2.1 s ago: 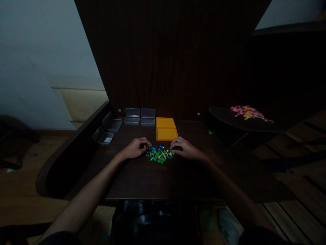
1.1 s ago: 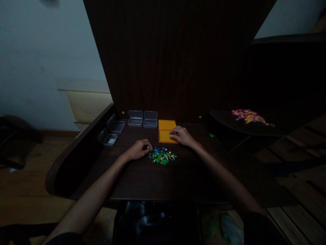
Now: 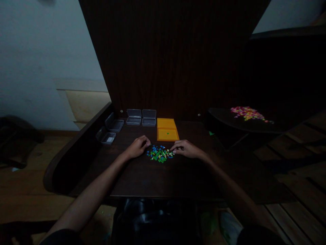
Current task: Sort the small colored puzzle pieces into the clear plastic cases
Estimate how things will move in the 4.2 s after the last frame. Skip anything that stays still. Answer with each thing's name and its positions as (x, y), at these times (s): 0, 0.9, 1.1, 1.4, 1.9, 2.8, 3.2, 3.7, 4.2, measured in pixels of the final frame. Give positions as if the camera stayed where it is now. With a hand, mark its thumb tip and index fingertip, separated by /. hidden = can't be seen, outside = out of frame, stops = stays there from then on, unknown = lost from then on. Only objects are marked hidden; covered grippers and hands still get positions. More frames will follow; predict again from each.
small green puzzle piece: hidden hidden hidden hidden hidden hidden (171, 144) (170, 133) (171, 134)
small green puzzle piece: hidden hidden hidden hidden hidden hidden hidden (155, 153) (156, 143)
left hand: (150, 144)/(149, 146) (162, 132)/(163, 135) (161, 130)/(163, 132) (158, 135)/(162, 136) (154, 151)/(161, 151) (155, 155)/(161, 154) (155, 156)/(161, 154) (157, 154)/(159, 154) (157, 144)/(157, 143)
right hand: (172, 152)/(170, 152) (172, 151)/(170, 152) (172, 150)/(170, 151) (173, 154)/(169, 152) (172, 153)/(168, 153) (172, 151)/(169, 152) (173, 144)/(171, 145) (171, 134)/(168, 134) (174, 133)/(169, 131)

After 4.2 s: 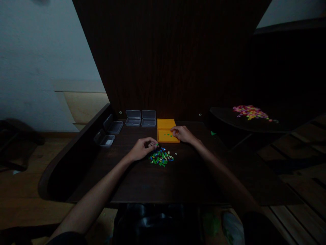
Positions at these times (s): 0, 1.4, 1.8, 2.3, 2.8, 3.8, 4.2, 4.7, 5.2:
small green puzzle piece: (156, 145) (160, 137) stops
left hand: (158, 147)/(157, 145) (155, 145)/(153, 147) (151, 156)/(151, 155) (150, 154)/(151, 155) (149, 162)/(150, 160) (150, 141)/(151, 140) (153, 142)/(150, 136) (157, 147)/(154, 142) (155, 165)/(155, 163)
right hand: (175, 134)/(170, 131) (161, 137)/(159, 137) (164, 136)/(162, 135) (160, 140)/(157, 139) (154, 157)/(151, 157) (167, 137)/(167, 139) (158, 143)/(154, 138) (159, 143)/(156, 142) (170, 136)/(167, 135)

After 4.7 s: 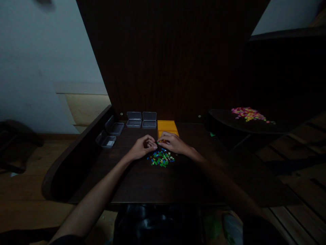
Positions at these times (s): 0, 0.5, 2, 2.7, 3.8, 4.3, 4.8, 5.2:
left hand: (158, 148)/(155, 143) (156, 166)/(156, 164) (155, 156)/(156, 154) (155, 148)/(155, 150) (159, 153)/(161, 151) (158, 155)/(160, 153) (153, 156)/(156, 156) (152, 157)/(155, 159)
right hand: (160, 144)/(157, 143) (170, 137)/(168, 137) (169, 138)/(167, 138) (175, 134)/(174, 133) (167, 135)/(165, 136) (164, 134)/(162, 134) (163, 147)/(160, 148) (165, 154)/(161, 156)

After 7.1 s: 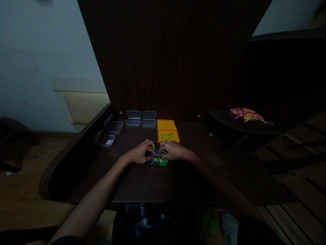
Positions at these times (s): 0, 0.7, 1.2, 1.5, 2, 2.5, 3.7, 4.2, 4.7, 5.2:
small green puzzle piece: hidden hidden (161, 144) (166, 133) (165, 133) hidden hidden hidden hidden hidden
small green puzzle piece: hidden hidden hidden hidden hidden (152, 139) (155, 139) (155, 138) (171, 130) (176, 135)
left hand: (154, 158)/(156, 158) (156, 152)/(157, 153) (154, 145)/(155, 146) (153, 144)/(154, 145) (153, 144)/(154, 145) (153, 140)/(152, 139) (155, 144)/(156, 139) (156, 143)/(156, 137) (154, 142)/(153, 135) (152, 141)/(150, 135)
right hand: (163, 155)/(161, 155) (162, 154)/(162, 155) (163, 147)/(160, 147) (167, 135)/(165, 134) (165, 133)/(164, 133) (159, 137)/(157, 137) (156, 140)/(156, 140) (157, 138)/(156, 139) (172, 129)/(170, 130) (177, 133)/(175, 134)

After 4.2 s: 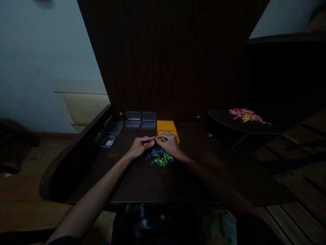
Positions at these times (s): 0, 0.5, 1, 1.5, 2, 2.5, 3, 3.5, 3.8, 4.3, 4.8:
small green puzzle piece: (155, 138) (170, 131) (175, 135) hidden hidden hidden hidden hidden hidden hidden hidden
small green puzzle piece: hidden hidden hidden (155, 142) (155, 144) (172, 138) hidden hidden hidden hidden hidden
small green puzzle piece: hidden hidden hidden hidden hidden hidden (159, 153) (158, 146) (164, 136) (163, 135) hidden
left hand: (156, 144)/(156, 138) (154, 143)/(152, 136) (152, 141)/(150, 136) (155, 144)/(152, 138) (155, 144)/(152, 139) (158, 156)/(160, 157) (159, 153)/(159, 154) (156, 147)/(157, 147) (153, 154)/(155, 154) stops
right hand: (157, 139)/(155, 140) (172, 129)/(170, 130) (177, 134)/(175, 134) (159, 144)/(156, 142) (158, 145)/(156, 145) (172, 138)/(171, 138) (166, 144)/(163, 144) (160, 146)/(158, 147) (166, 137)/(163, 138) (164, 135)/(162, 136) (161, 148)/(157, 149)

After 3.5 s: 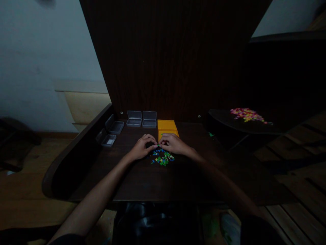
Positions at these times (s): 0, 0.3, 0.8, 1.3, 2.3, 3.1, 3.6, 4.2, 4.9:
small green puzzle piece: (158, 145) (164, 135) (163, 134) hidden hidden hidden hidden hidden hidden
small green puzzle piece: hidden hidden hidden hidden (154, 146) (154, 141) (155, 141) (165, 136) (173, 136)
left hand: (157, 146)/(157, 146) (154, 153)/(155, 153) (154, 154)/(154, 155) (153, 154)/(154, 156) (153, 147)/(155, 147) (154, 142)/(155, 141) (155, 142)/(151, 139) (159, 150)/(158, 148) (158, 160)/(160, 159)
right hand: (161, 146)/(159, 146) (166, 136)/(164, 137) (165, 135)/(163, 135) (162, 147)/(158, 148) (164, 140)/(163, 140) (169, 134)/(164, 134) (156, 143)/(154, 142) (166, 136)/(165, 137) (175, 137)/(173, 136)

